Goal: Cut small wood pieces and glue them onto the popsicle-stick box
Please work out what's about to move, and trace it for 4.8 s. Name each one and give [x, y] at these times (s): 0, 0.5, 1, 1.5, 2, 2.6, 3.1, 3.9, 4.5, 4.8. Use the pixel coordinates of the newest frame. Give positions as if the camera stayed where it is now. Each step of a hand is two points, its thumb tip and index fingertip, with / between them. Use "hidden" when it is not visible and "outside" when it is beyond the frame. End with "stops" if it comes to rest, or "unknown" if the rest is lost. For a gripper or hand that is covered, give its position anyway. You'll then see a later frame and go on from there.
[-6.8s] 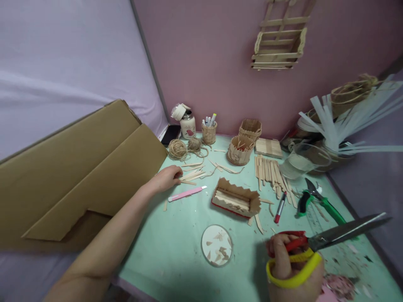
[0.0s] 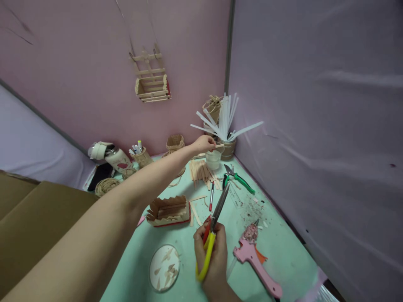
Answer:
yellow and red handled scissors: [211, 226] [211, 226] [211, 224] [211, 224] [211, 224] [209, 225] [218, 226] [169, 265] outside outside
small wooden popsicle stick piece: [219, 146] [218, 148] [218, 150] [218, 151] [217, 152] [216, 154] [210, 155] [134, 300] [169, 277] [154, 259]
left hand: [214, 147]/[216, 148] [220, 149]/[224, 147] [215, 148]/[217, 148] [215, 152]/[215, 151] [214, 152]/[214, 151] [215, 146]/[216, 146] [205, 150]/[207, 150] outside/[130, 292] [161, 273]/[162, 263] [144, 256]/[143, 249]
right hand: [198, 230]/[204, 226] [197, 228]/[203, 224] [197, 229]/[204, 225] [197, 228]/[203, 225] [198, 228]/[202, 225] [197, 228]/[203, 226] [202, 233]/[212, 227] [163, 288]/[172, 273] outside outside

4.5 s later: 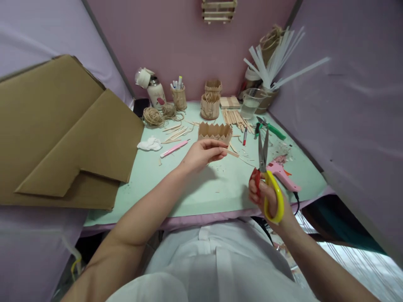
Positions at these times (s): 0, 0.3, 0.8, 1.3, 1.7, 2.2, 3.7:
yellow and red handled scissors: [263, 173] [249, 184] [237, 185] [236, 187] [242, 191] [243, 192] hidden
small wooden popsicle stick piece: [231, 153] [213, 149] [226, 164] [226, 169] [231, 176] [231, 177] [233, 190]
left hand: [225, 150]/[224, 146] [205, 146]/[204, 142] [225, 165]/[223, 162] [227, 172]/[229, 171] [231, 181]/[235, 175] [233, 182]/[236, 178] [235, 194]/[239, 189]
right hand: [257, 182]/[256, 181] [245, 194]/[244, 194] [233, 194]/[232, 195] [233, 196]/[234, 198] [239, 201]/[242, 206] [240, 201]/[243, 208] unknown

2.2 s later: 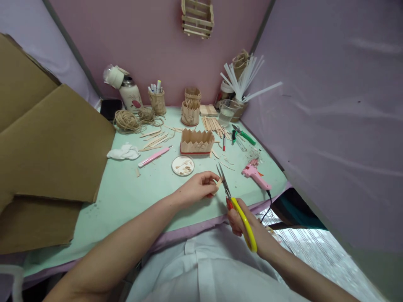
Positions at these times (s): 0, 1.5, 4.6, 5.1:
small wooden popsicle stick piece: [219, 184] [221, 197] [219, 185] [219, 185]
left hand: [221, 188]/[222, 184] [223, 201]/[226, 195] [221, 184]/[222, 185] [220, 185]/[222, 185]

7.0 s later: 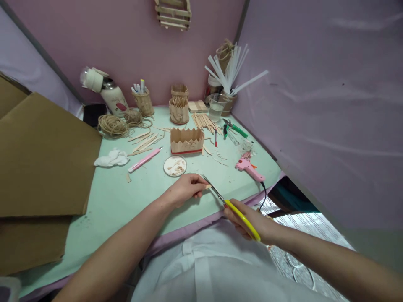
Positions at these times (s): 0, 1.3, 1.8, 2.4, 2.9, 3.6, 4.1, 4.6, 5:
yellow and red handled scissors: [225, 202] [225, 178] [233, 163] [218, 158] [217, 162] [221, 161] [217, 174] [213, 189] [212, 190]
small wooden popsicle stick piece: [208, 186] hidden [198, 165] [193, 167] [202, 177] [205, 175] [199, 168] [203, 174] [202, 175]
left hand: [209, 185]/[209, 187] [185, 158]/[184, 161] [197, 164]/[197, 167] [195, 165]/[193, 174] [203, 176]/[201, 174] [206, 174]/[205, 178] [200, 166]/[200, 169] [205, 170]/[203, 173] [205, 171]/[203, 174]
right hand: [223, 207]/[234, 214] [223, 184]/[227, 192] [220, 174]/[230, 174] [203, 167]/[215, 164] [202, 176]/[212, 169] [207, 172]/[217, 168] unknown

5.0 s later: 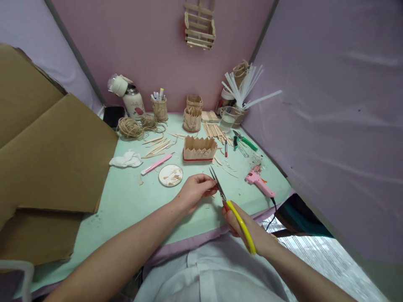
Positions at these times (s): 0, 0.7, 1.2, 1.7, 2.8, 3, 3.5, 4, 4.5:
yellow and red handled scissors: [225, 201] [226, 203] [231, 207] [232, 209] [232, 209] [233, 210] [234, 207] [234, 179] [241, 176]
small wooden popsicle stick piece: [216, 185] [217, 186] [218, 189] [219, 191] [219, 193] [219, 194] [219, 193] [219, 194] [223, 190]
left hand: [220, 181]/[216, 184] [218, 184]/[216, 186] [224, 188]/[218, 190] [223, 190]/[219, 191] [222, 193]/[220, 193] [222, 193]/[219, 194] [223, 192]/[219, 194] [218, 198]/[218, 200] [223, 190]/[221, 192]
right hand: [225, 210]/[225, 220] [223, 209]/[230, 222] [230, 216]/[236, 227] [228, 219]/[240, 227] [232, 220]/[240, 227] [231, 222]/[239, 228] [231, 215]/[243, 225] [219, 193]/[228, 189] [223, 187]/[231, 187]

